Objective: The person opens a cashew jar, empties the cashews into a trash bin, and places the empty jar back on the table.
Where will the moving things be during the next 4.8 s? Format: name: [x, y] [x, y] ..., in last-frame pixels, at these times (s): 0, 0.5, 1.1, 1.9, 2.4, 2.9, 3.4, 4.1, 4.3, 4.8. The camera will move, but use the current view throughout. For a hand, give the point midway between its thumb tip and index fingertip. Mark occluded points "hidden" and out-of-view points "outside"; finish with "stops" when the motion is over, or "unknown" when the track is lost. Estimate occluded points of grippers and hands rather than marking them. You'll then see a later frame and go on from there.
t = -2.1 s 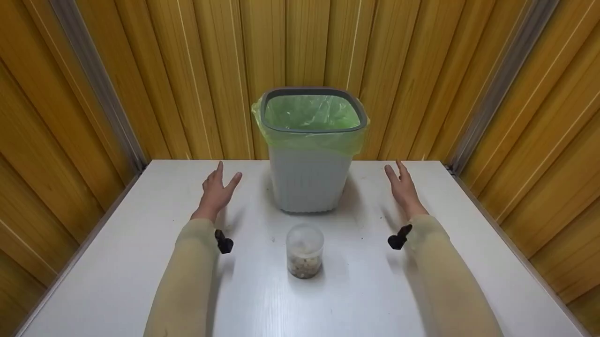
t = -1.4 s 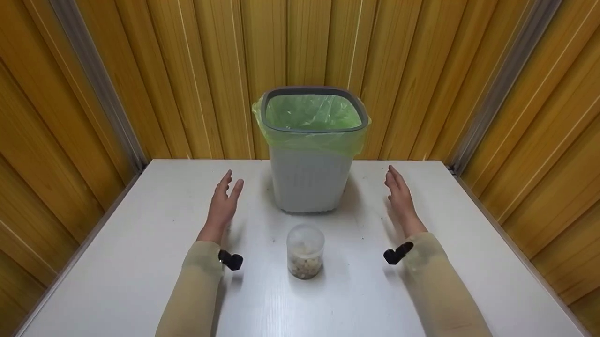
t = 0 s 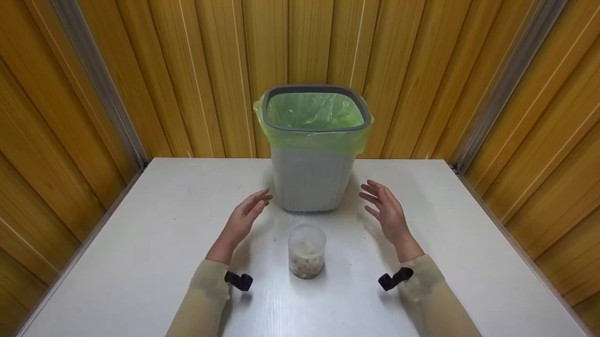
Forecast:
clear plastic cashew jar: [307, 259] [307, 259] [307, 259] [306, 259] [306, 260] [306, 254] [304, 239] stops
translucent round jar lid: [307, 238] [307, 238] [307, 238] [306, 238] [306, 238] [308, 231] [311, 222] [316, 222] stops
left hand: [272, 199] [285, 210] [300, 229] [308, 247] [311, 251] [312, 242] [314, 234] stops
right hand: [378, 188] [367, 194] [357, 199] [338, 212] [328, 222] [323, 226] stops

